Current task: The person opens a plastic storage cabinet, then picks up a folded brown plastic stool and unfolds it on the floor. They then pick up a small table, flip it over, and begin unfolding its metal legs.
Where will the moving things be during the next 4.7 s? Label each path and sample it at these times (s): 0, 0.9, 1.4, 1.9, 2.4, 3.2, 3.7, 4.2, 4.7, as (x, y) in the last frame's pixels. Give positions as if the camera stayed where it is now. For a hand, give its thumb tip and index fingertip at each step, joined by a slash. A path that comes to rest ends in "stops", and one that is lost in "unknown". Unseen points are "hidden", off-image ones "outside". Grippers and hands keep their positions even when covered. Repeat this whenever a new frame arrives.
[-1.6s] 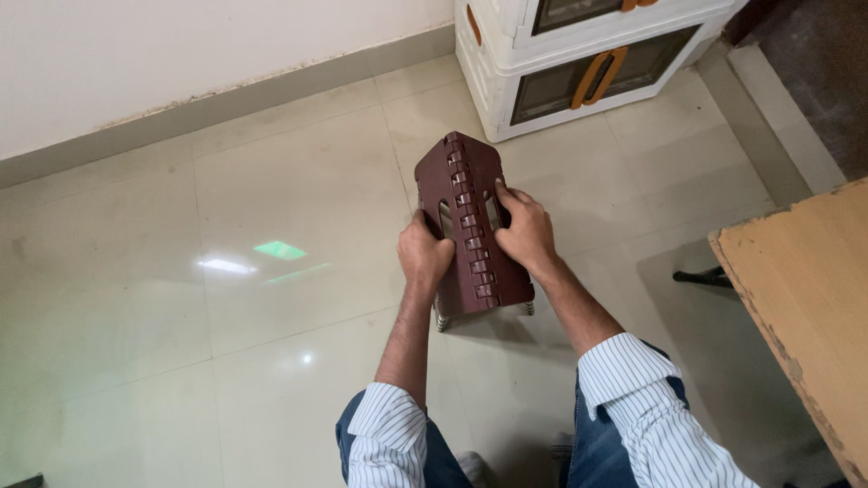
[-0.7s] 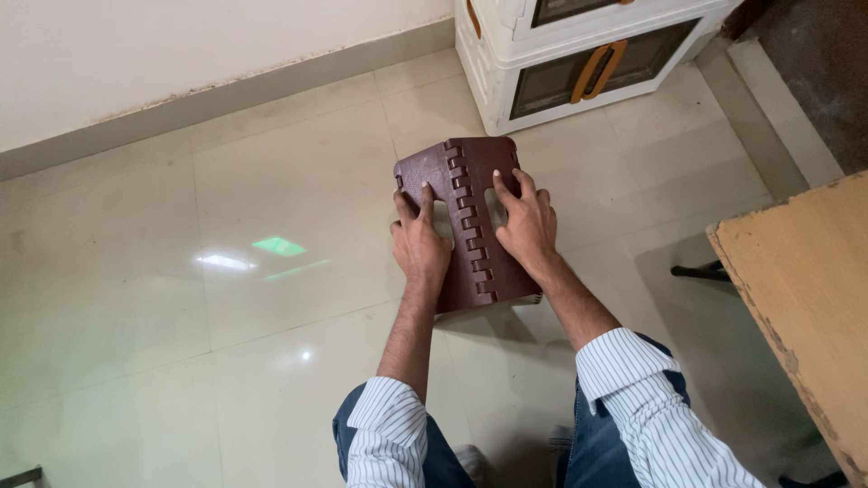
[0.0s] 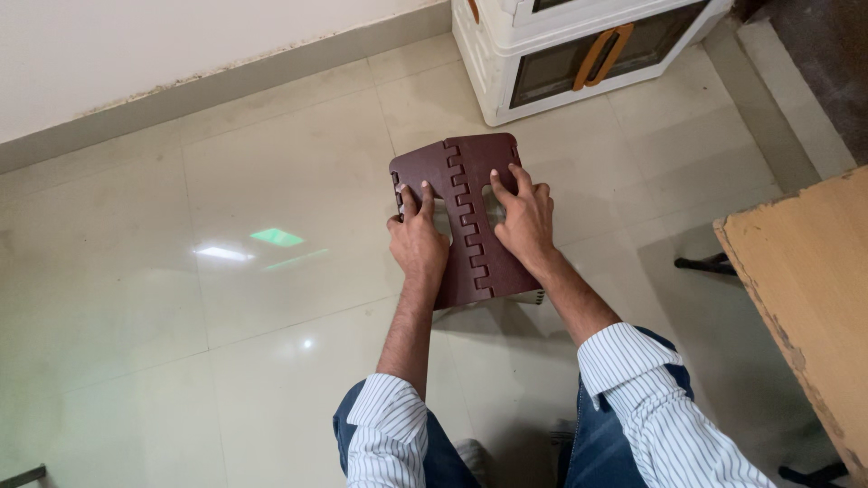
brown plastic folding stool: (467, 221) (465, 224) (470, 219) (471, 223) (471, 219) (468, 219) (471, 219) (498, 163) hidden
left hand: (431, 239)/(426, 184) (427, 236)/(426, 188) (440, 232)/(393, 215) (442, 235)/(405, 218) (442, 236)/(412, 233) (437, 240)/(415, 240) (438, 237)/(414, 228) (423, 213)/(363, 200) unknown
right hand: (509, 221)/(494, 177) (508, 222)/(493, 183) (505, 214)/(529, 194) (503, 222)/(518, 213) (504, 217)/(517, 211) (502, 225)/(521, 220) (512, 228)/(526, 213) (599, 181)/(620, 150) unknown

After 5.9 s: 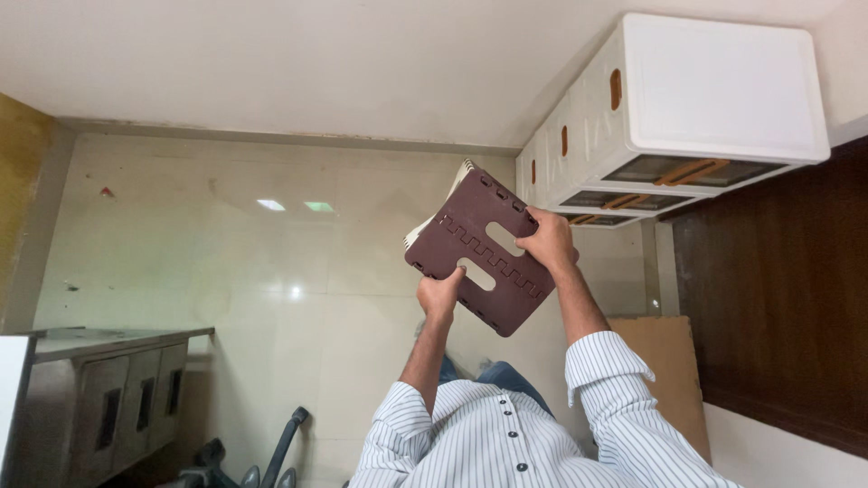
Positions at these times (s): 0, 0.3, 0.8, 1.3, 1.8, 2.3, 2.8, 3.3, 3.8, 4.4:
brown plastic folding stool: (486, 252) (477, 232) (465, 218) (461, 211) (464, 213) (462, 202) (457, 190) (441, 185) stops
left hand: (463, 268)/(447, 272) (451, 237)/(435, 246) (440, 206)/(426, 221) (435, 188)/(429, 195) (437, 195)/(435, 201) (442, 202)/(435, 204) (431, 194)/(423, 196) (418, 187)/(414, 186) (430, 160)/(427, 153) (450, 137)/(457, 130)
right hand: (518, 240)/(527, 205) (501, 203)/(502, 179) (473, 169)/(470, 142) (462, 164)/(456, 141) (460, 168)/(450, 150) (459, 167)/(447, 147) (461, 175)/(458, 153) (475, 187)/(480, 177) (498, 170)/(500, 160) (548, 180)/(548, 170)

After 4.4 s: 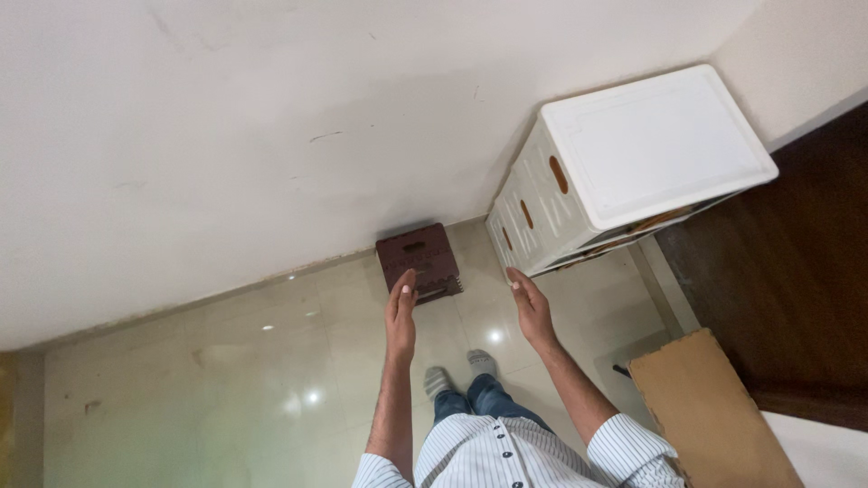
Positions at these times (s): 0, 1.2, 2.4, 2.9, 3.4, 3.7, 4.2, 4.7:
small wooden folding table with metal legs: (712, 413) (712, 413) (712, 413) (712, 413) (712, 413) (712, 413) (712, 413) (711, 432)
left hand: (404, 289)/(408, 272) (548, 376)/(548, 354) outside outside outside outside (680, 454)/(674, 448) (665, 439)/(662, 437)
right hand: (515, 285)/(511, 270) (716, 449)/(699, 421) outside outside outside outside outside outside

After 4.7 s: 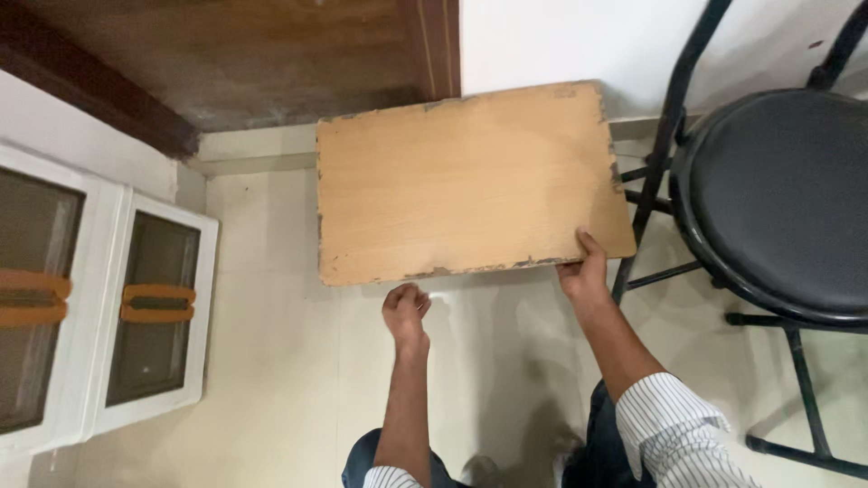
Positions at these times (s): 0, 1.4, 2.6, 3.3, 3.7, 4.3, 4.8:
small wooden folding table with metal legs: (469, 186) (459, 163) (417, 156) (379, 166) (364, 162) (260, 253) (274, 299)
left hand: (412, 285)/(414, 282) (453, 264)/(418, 234) (426, 281)/(410, 246) (434, 283)/(390, 261) (437, 298)/(376, 265) (246, 377)/(263, 332) (254, 388)/(262, 354)
right hand: (583, 231)/(579, 226) (568, 243)/(577, 224) (495, 231)/(508, 217) (424, 250)/(420, 230) (417, 266)/(413, 250) (301, 384)/(269, 372) (279, 428)/(232, 427)

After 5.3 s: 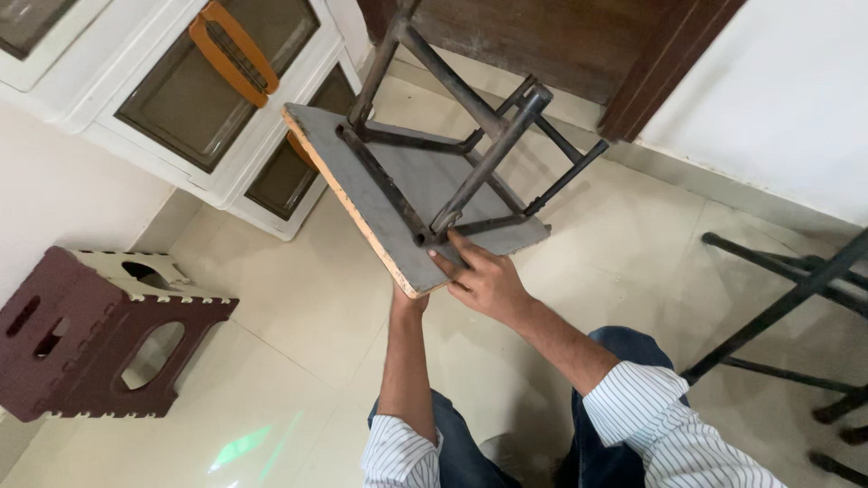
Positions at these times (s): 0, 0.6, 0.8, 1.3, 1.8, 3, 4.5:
small wooden folding table with metal legs: (420, 194) (408, 226) (406, 235) (404, 239) (405, 247) stops
left hand: (405, 245)/(413, 232) (335, 267)/(339, 252) (323, 283)/(323, 273) (333, 297)/(311, 291) (331, 314)/(306, 303) (282, 320)/(295, 307) (349, 277)/(347, 267)
right hand: (450, 278)/(431, 251) (408, 313)/(395, 284) (395, 300)/(400, 272) (533, 201)/(573, 178) (545, 188)/(539, 190) (518, 203)/(522, 206) (501, 220)/(507, 212)

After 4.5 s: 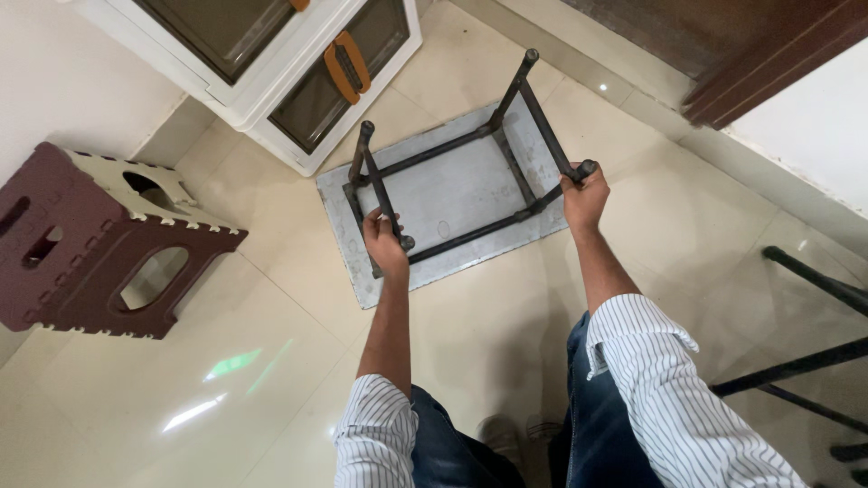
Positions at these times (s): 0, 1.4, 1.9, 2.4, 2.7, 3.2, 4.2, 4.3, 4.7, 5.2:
left hand: (384, 220)/(383, 208) (474, 261)/(463, 211) (472, 261)/(470, 211) (466, 256)/(470, 213) (466, 257)/(470, 215) (470, 261)/(470, 213) (440, 257)/(453, 208) (431, 253)/(430, 210) (430, 252)/(401, 225) (406, 269)/(396, 229)
right hand: (561, 176)/(570, 167) (573, 178)/(584, 168) (579, 179)/(589, 168) (576, 184)/(586, 174) (575, 186)/(588, 172) (561, 199)/(571, 177) (504, 232)/(496, 192) (497, 234)/(490, 193) (481, 251)/(474, 203) (464, 248)/(450, 208)

